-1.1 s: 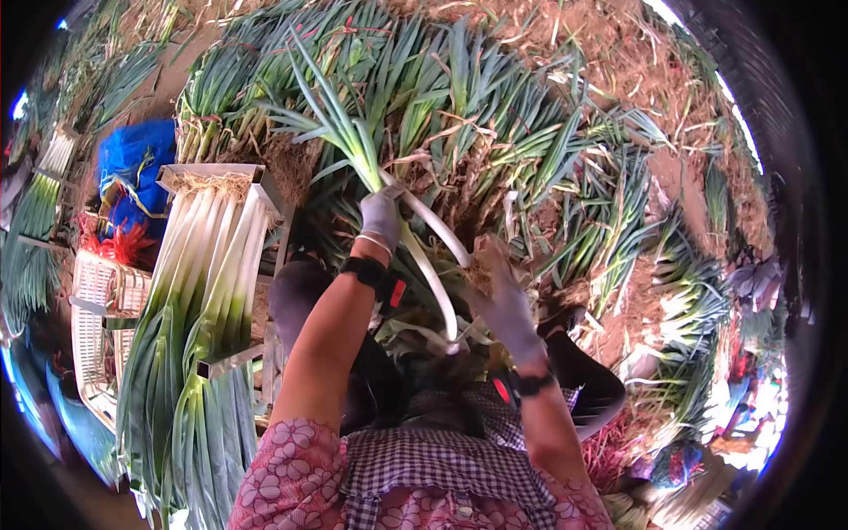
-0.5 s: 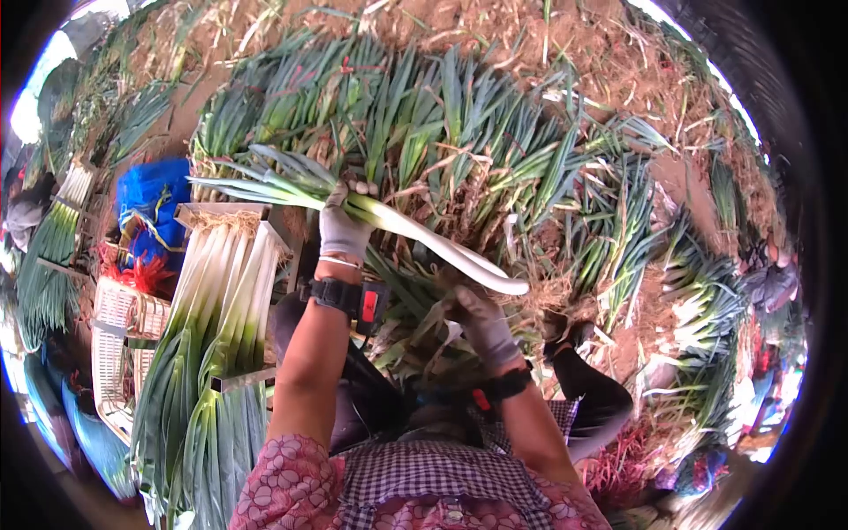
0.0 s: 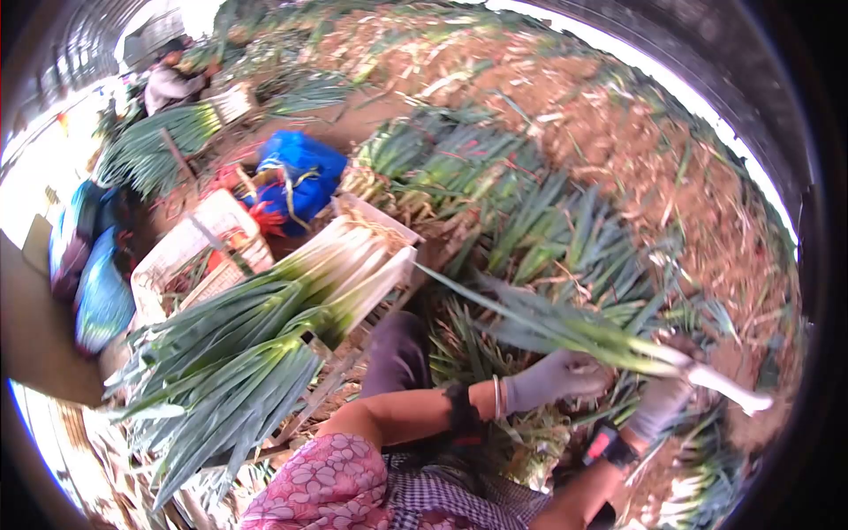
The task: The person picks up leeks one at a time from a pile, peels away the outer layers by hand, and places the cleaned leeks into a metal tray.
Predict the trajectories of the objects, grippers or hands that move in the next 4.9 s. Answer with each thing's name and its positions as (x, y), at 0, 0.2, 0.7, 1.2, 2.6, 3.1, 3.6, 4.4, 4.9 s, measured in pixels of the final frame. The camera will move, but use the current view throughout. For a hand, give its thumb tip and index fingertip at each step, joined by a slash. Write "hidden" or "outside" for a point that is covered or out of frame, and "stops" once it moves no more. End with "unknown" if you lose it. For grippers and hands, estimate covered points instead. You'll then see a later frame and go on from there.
pair of peeled leeks: (633, 351) (635, 347) (257, 190) (310, 294) hidden hidden hidden hidden hidden
large leek with long green leaves: hidden hidden hidden hidden (618, 334) (624, 331) (569, 315) (514, 270) (536, 296)
left hand: (602, 388)/(608, 372) (633, 369)/(647, 318) (272, 191)/(278, 166) (319, 294)/(317, 279) (530, 345)/(542, 332) (531, 342)/(536, 332) (557, 301)/(560, 303) (519, 257)/(528, 257) (524, 284)/(525, 288)
right hand: (693, 361)/(687, 346) (710, 338)/(714, 304) (607, 295)/(594, 271) (501, 343)/(496, 340) (570, 367)/(571, 370) (592, 354)/(585, 350) (518, 407)/(535, 391) (527, 379)/(529, 380) (524, 339)/(526, 336)

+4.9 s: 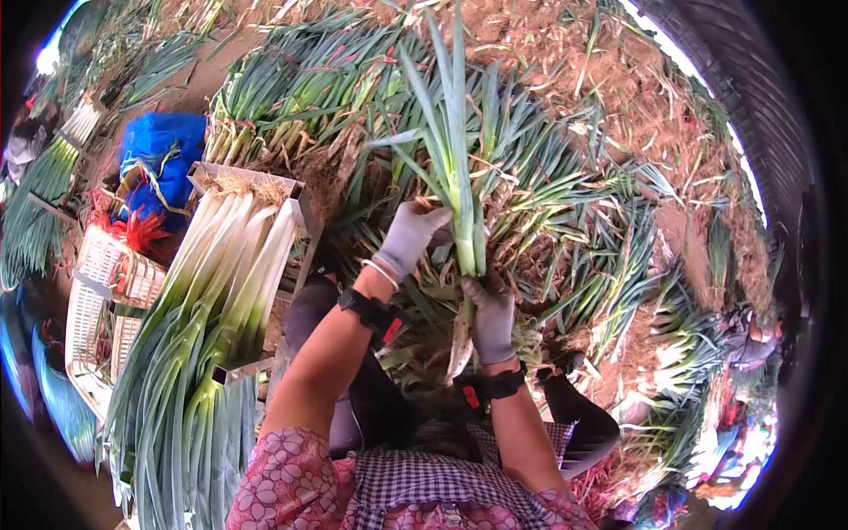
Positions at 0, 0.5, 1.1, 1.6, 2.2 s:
large leek with long green leaves: (464, 212) (453, 210) (422, 193) (426, 190) (408, 187)
left hand: (446, 207)/(448, 210) (454, 211)/(459, 206) (411, 175)/(431, 176) (433, 184)/(427, 177) (411, 170)/(411, 164)
right hand: (467, 278)/(467, 271) (462, 273)/(456, 269) (466, 286)/(483, 264) (445, 296)/(450, 291) (459, 305)/(474, 286)

